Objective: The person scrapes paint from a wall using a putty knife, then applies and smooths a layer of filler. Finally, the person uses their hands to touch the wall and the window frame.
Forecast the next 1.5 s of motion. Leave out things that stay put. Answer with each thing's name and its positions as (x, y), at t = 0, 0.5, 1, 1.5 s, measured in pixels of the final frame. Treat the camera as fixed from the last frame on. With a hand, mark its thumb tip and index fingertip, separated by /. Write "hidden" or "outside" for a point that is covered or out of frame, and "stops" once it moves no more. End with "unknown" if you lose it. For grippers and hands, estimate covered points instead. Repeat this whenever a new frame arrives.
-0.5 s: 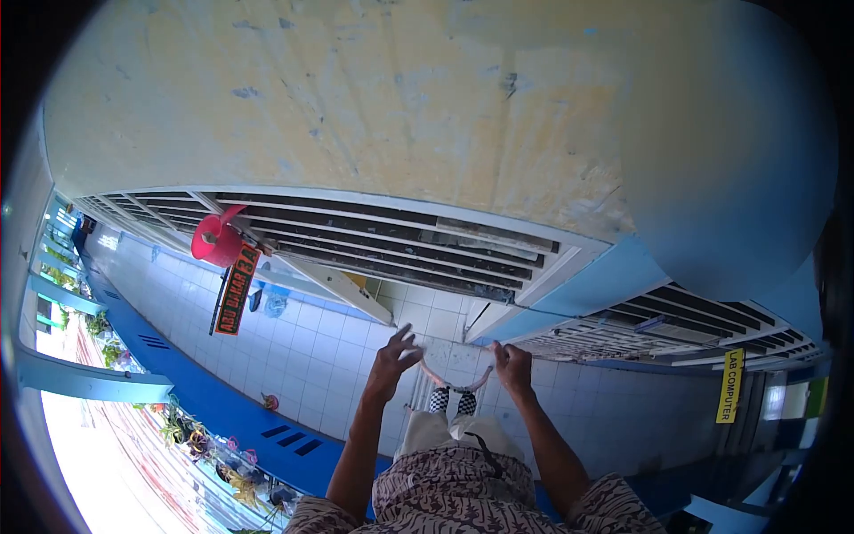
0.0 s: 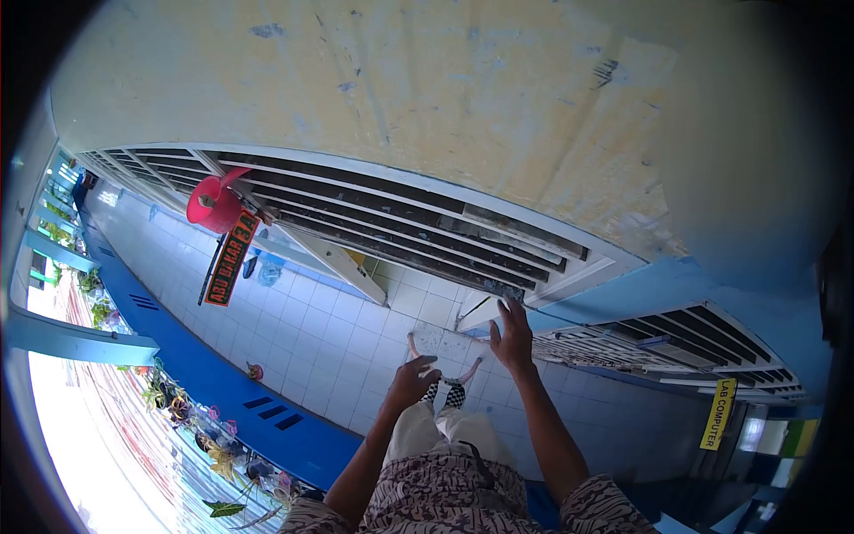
left hand: (440, 372)/(433, 356) (456, 302)/(452, 259) (450, 297)/(452, 258) (445, 294)/(452, 259)
right hand: (493, 323)/(499, 303) (496, 309)/(509, 273) (500, 304)/(509, 271) (504, 295)/(508, 265)

